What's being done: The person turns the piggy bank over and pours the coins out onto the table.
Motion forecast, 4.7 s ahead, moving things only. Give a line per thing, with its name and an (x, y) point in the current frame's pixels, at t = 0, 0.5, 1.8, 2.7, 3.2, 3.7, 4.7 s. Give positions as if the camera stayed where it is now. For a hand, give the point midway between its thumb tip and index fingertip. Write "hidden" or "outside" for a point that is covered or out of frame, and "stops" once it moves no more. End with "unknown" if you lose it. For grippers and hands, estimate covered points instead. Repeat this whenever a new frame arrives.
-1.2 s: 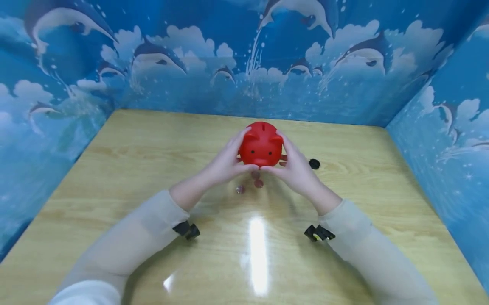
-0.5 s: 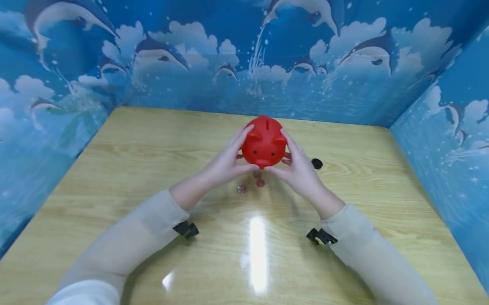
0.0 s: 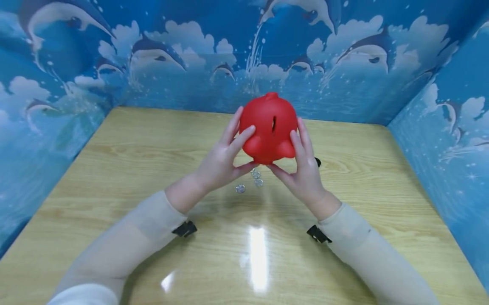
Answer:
red piggy bank: (269, 128) (262, 138) (268, 130) (259, 142) (256, 143) (252, 146) (246, 147)
left hand: (259, 144) (258, 144) (257, 143) (253, 147) (249, 148) (246, 149) (241, 148)
right hand: (275, 145) (270, 146) (276, 144) (268, 147) (263, 148) (260, 150) (254, 149)

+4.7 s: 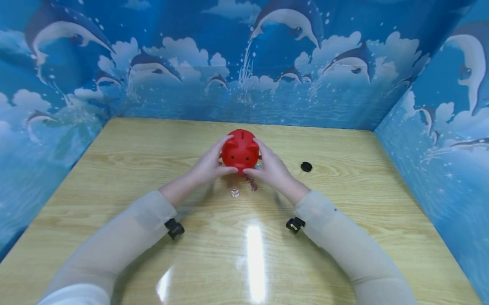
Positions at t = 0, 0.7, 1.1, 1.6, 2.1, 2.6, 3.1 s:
red piggy bank: (240, 152) (237, 152) (235, 152) (233, 152) (231, 152) (229, 151) (229, 149)
left hand: (235, 153) (232, 152) (231, 153) (228, 152) (227, 154) (224, 153) (224, 151)

